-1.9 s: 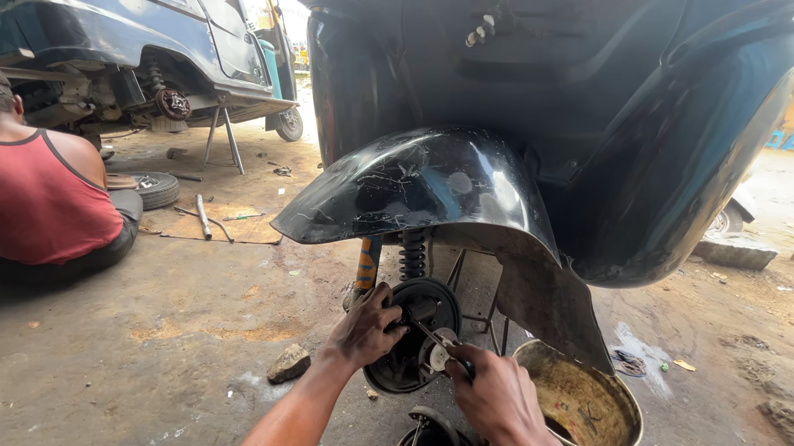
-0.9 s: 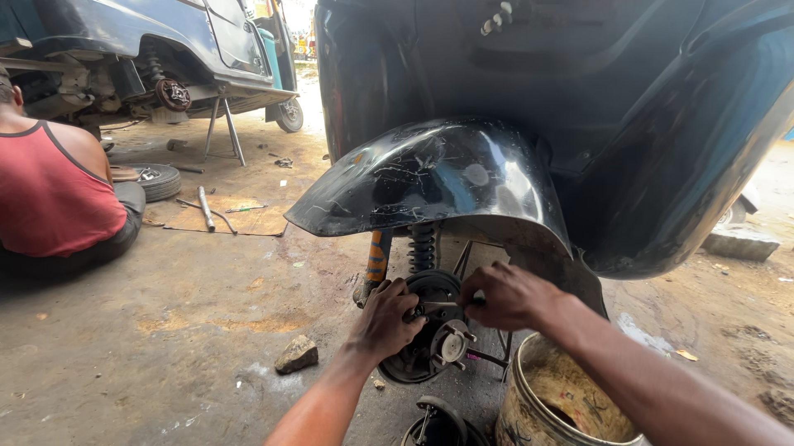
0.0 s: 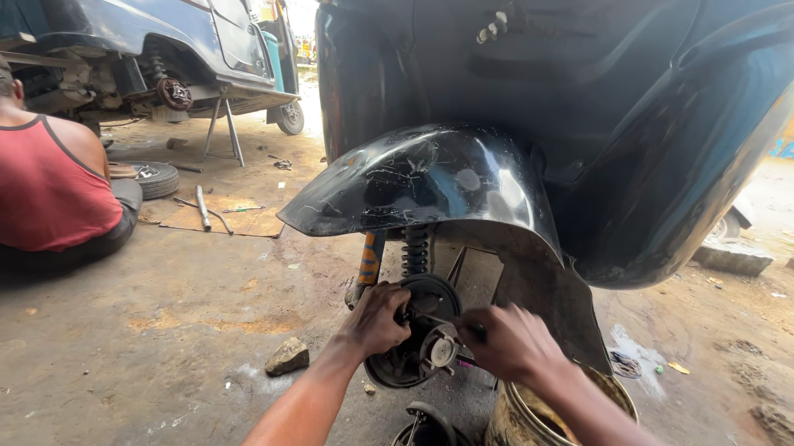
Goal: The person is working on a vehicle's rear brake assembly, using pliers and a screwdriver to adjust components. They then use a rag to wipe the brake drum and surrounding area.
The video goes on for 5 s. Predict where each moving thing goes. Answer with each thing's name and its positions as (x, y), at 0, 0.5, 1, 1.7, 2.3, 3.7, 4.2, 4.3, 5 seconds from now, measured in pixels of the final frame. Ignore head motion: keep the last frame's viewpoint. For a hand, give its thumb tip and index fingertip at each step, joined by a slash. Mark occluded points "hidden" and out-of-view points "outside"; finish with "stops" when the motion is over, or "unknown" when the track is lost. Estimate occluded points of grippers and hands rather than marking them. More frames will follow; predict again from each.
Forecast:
green-handled screwdriver: (454, 326) (461, 351) (456, 353) (428, 352) (463, 365) (456, 341) (458, 336) (459, 336) (465, 337)
right hand: (462, 331)/(463, 330) (471, 371)/(462, 357) (464, 369)/(460, 359) (431, 373)/(434, 337) (466, 382)/(463, 361) (460, 350)/(454, 344) (467, 344)/(458, 336) stops

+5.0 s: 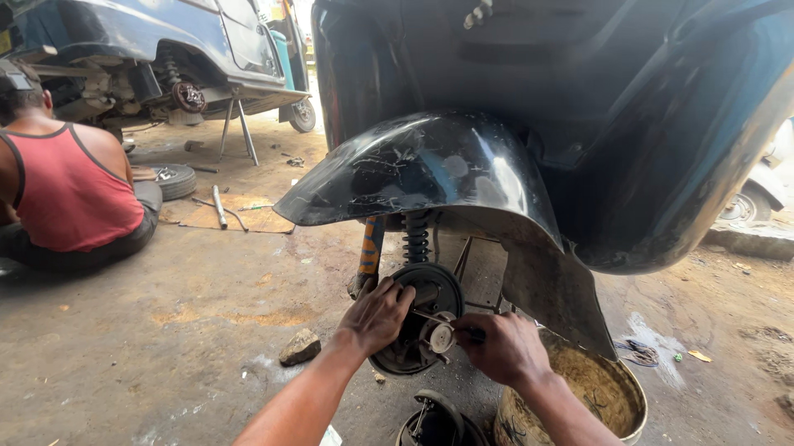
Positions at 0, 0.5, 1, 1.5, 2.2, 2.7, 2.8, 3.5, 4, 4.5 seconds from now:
green-handled screwdriver: (455, 326) (456, 330) (476, 332) (477, 334) (477, 333) (483, 337) (485, 332) (489, 333) (518, 341) (524, 346)
small black brake cylinder piston parts: hidden hidden hidden hidden hidden (403, 305) (402, 305) (394, 303) (395, 300) (416, 289)
left hand: (400, 307)/(410, 287) (396, 316)/(420, 282) (397, 306)/(409, 267) (394, 311)/(411, 269) (407, 311)/(396, 305) (393, 311)/(396, 302) (391, 314)/(394, 305) (384, 308)/(383, 306) (386, 301)/(387, 296) (432, 278)/(425, 281)
right hand: (458, 335)/(452, 326) (458, 341)/(453, 332) (476, 341)/(473, 333) (475, 345)/(472, 334) (477, 343)/(476, 333) (479, 346)/(477, 333) (482, 344)/(482, 330) (484, 341)/(485, 327) (515, 354)/(516, 342) (520, 358)/(521, 346)

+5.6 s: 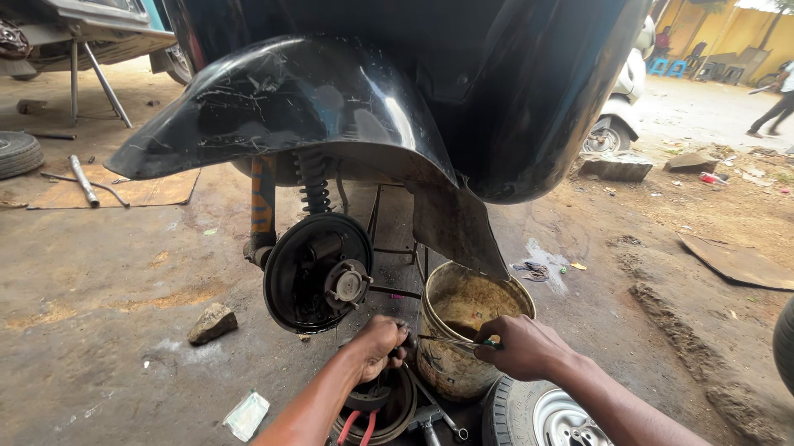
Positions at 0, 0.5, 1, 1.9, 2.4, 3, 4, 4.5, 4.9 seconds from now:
green-handled screwdriver: (474, 344) (441, 307) (446, 367) (406, 407) stops
red-handled pliers: (360, 421) (360, 421) (360, 421) (363, 422) (396, 418) (414, 369) (424, 354) (427, 360) (438, 361)
small black brake cylinder piston parts: (401, 343) (420, 341) (364, 367) (328, 395) (333, 384) (336, 370) (378, 359) (387, 359) (385, 351)
left hand: (404, 332)/(408, 337) (424, 320)/(429, 330) (371, 341)/(374, 347) (333, 358)/(339, 375) (342, 364)/(343, 371) (351, 332)/(351, 347) (379, 318)/(375, 331) (387, 317)/(378, 363) (376, 306)/(408, 344)
right hand: (474, 354)/(477, 343) (439, 329)/(445, 335) (445, 372)/(446, 367) (366, 440)/(373, 443) (419, 402)/(425, 400) (458, 361)/(401, 335) (479, 348)/(431, 351) (453, 360)/(438, 367) (468, 373)/(467, 383)

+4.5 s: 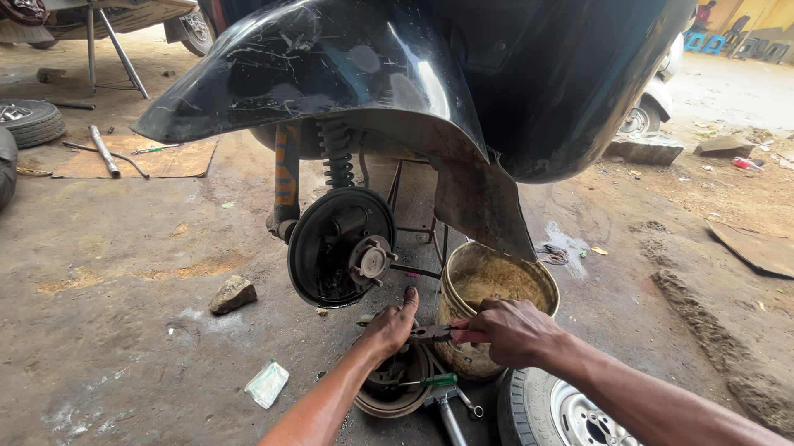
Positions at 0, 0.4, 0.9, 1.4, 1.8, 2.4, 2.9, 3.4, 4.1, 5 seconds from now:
red-handled pliers: (457, 333) (466, 335) (459, 320) (471, 319) (468, 313) (439, 240) (406, 202) (404, 206) (437, 257) (389, 370)
small black brake cylinder piston parts: (408, 332) (408, 324) (393, 318) (384, 342) (367, 344) hidden hidden hidden hidden hidden
left hand: (410, 291)/(398, 336) (400, 279)/(432, 318) (390, 278)/(409, 301) (386, 330)/(388, 329) (382, 331)/(380, 333) (328, 278)/(313, 293) (319, 243)/(301, 235) (323, 236)/(296, 214) (325, 305)/(307, 283) (346, 356)/(342, 357)
right hand: (478, 335)/(462, 341) (491, 349)/(490, 359) (476, 343)/(460, 336) (474, 342)/(460, 326) (472, 329)/(455, 308) (467, 264)/(433, 242) (438, 224)/(408, 208) (438, 229)/(406, 210) (459, 270)/(445, 270) (442, 352)/(432, 343)

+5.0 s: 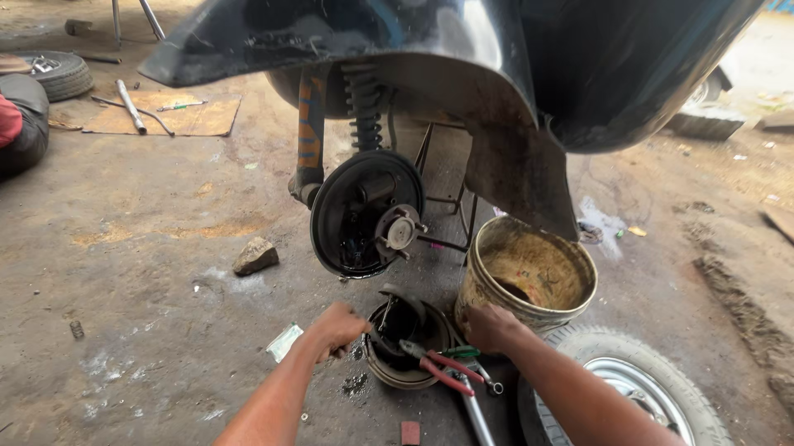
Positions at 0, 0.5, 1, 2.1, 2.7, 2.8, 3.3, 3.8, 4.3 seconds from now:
green-handled screwdriver: (452, 353) (469, 272) (491, 171) (448, 159) (438, 153) (441, 155) (432, 152) (455, 158) (517, 241)
left hand: (368, 328)/(364, 328) (384, 300)/(377, 309) (341, 187)/(339, 214) (353, 170)/(345, 193) (351, 170)/(343, 192) (350, 171)/(339, 192) (345, 175)/(340, 200) (334, 187)/(335, 201) (367, 237)/(366, 269)
right hand: (468, 330)/(457, 319) (444, 317)/(451, 312) (537, 148)/(529, 158) (490, 149)/(478, 162) (484, 148)/(476, 159) (488, 142)/(480, 152) (474, 138)/(465, 143) (495, 134)/(494, 146) (531, 212)/(526, 216)

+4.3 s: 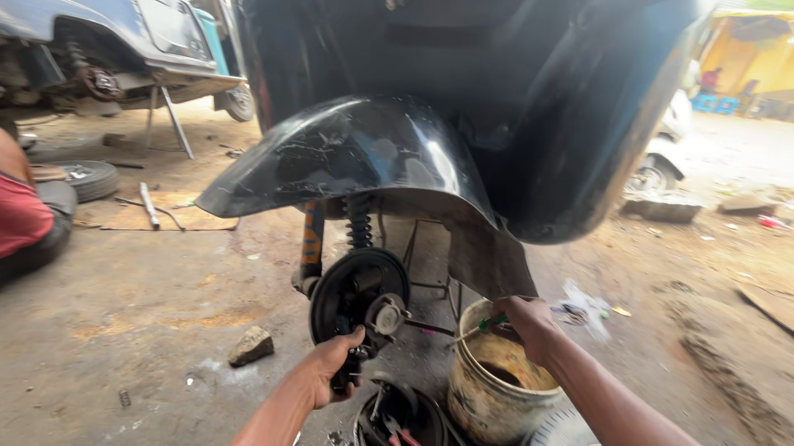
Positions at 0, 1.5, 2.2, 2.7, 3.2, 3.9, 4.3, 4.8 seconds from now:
green-handled screwdriver: (481, 327) (487, 380) (486, 389) (488, 392) (491, 395) (482, 396) (479, 401) (473, 387)
small black brake cylinder piston parts: (352, 365) (403, 383) (406, 375) (408, 376) (417, 377) hidden hidden hidden
left hand: (361, 327)/(361, 357) (413, 366)/(406, 371) (407, 360)/(403, 368) (409, 362)/(407, 371) (418, 370)/(422, 373) (416, 349)/(414, 369) (421, 347)/(420, 354) (412, 325)/(428, 348)
right hand: (498, 302)/(495, 305) (496, 391)/(490, 379) (496, 384)/(487, 385) (504, 386)/(488, 388) (504, 393)/(489, 391) (482, 405)/(475, 392) (475, 401)/(471, 384) (477, 395)/(470, 377)

